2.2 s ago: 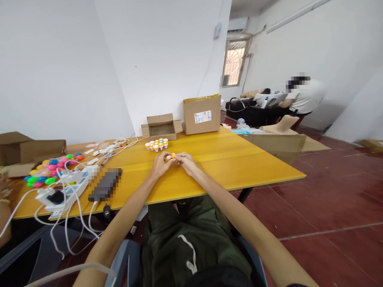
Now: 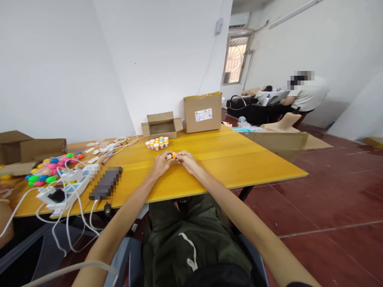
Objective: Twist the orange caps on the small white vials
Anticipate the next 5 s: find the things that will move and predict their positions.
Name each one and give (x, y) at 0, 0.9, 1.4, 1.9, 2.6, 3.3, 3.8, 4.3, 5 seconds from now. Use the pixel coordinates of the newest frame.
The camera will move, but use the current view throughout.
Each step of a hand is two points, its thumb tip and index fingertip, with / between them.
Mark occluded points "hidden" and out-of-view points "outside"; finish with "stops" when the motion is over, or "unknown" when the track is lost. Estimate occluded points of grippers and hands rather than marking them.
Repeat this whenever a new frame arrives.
left hand: (173, 159)/(174, 154) (172, 160)/(172, 158) (173, 163)/(173, 162) (175, 164)/(173, 162) (175, 164)/(172, 163) (175, 164)/(172, 160) (175, 164)/(173, 162) (177, 163)/(174, 159) (176, 167)/(172, 155)
right hand: (171, 155)/(175, 157) (173, 153)/(176, 158) (180, 153)/(176, 147) (181, 156)/(179, 154) (181, 158)/(178, 155) (175, 156)/(169, 154) (173, 159)/(169, 160) (171, 161)/(170, 158) (170, 162)/(170, 156)

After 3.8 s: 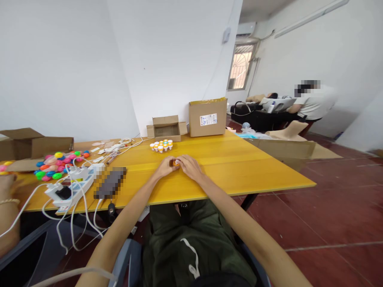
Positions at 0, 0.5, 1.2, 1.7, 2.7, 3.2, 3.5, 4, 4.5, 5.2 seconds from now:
left hand: (179, 167)/(177, 165) (181, 166)/(178, 161) (180, 170)/(176, 158) (178, 168)/(176, 161) (177, 164)/(176, 159) (180, 162)/(177, 159) (178, 160)/(176, 159) (176, 158)/(174, 155) (177, 159)/(176, 156) (178, 162)/(177, 158)
right hand: (177, 161)/(173, 163) (175, 163)/(174, 160) (174, 165)/(174, 159) (173, 168)/(172, 164) (173, 160)/(173, 161) (175, 161)/(179, 158) stops

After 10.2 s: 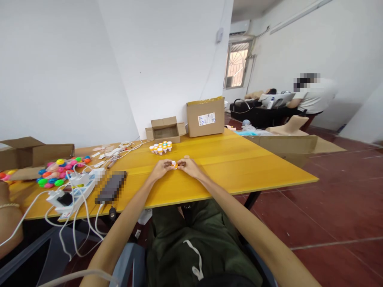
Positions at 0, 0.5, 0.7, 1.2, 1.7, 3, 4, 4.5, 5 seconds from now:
right hand: (176, 168)/(173, 167) (175, 169)/(174, 167) (175, 169)/(172, 166) (174, 169)/(172, 166) (174, 169)/(172, 167) (173, 168)/(174, 168) (173, 169)/(174, 168) (172, 165)/(172, 168) (175, 160)/(174, 164)

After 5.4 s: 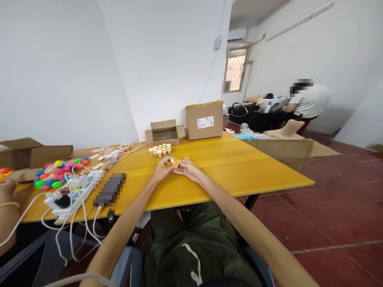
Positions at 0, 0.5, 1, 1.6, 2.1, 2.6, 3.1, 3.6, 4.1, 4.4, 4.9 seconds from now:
right hand: (174, 162)/(175, 164) (174, 162)/(176, 164) (174, 162)/(176, 164) (174, 161)/(177, 163) (173, 162)/(177, 164) (174, 162)/(178, 164) (175, 160)/(178, 163) (175, 160)/(177, 163) (173, 160)/(175, 166) (179, 160)/(176, 161) (182, 165)/(178, 161)

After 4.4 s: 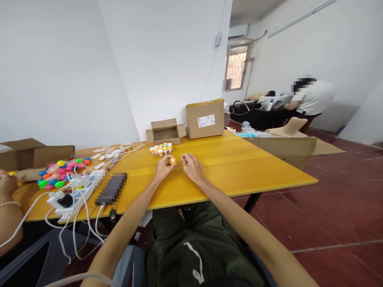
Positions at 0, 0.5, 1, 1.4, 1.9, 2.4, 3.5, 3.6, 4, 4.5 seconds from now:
left hand: (176, 164)/(174, 160) (176, 167)/(174, 161) (179, 168)/(177, 162) (179, 170)/(178, 163) (179, 168)/(179, 164) (178, 166)/(180, 165) (178, 165)/(179, 166) (177, 163)/(179, 166) (176, 161)/(178, 166) (175, 160)/(176, 167)
right hand: (180, 159)/(177, 160) (183, 164)/(179, 160) (177, 164)/(172, 162) stops

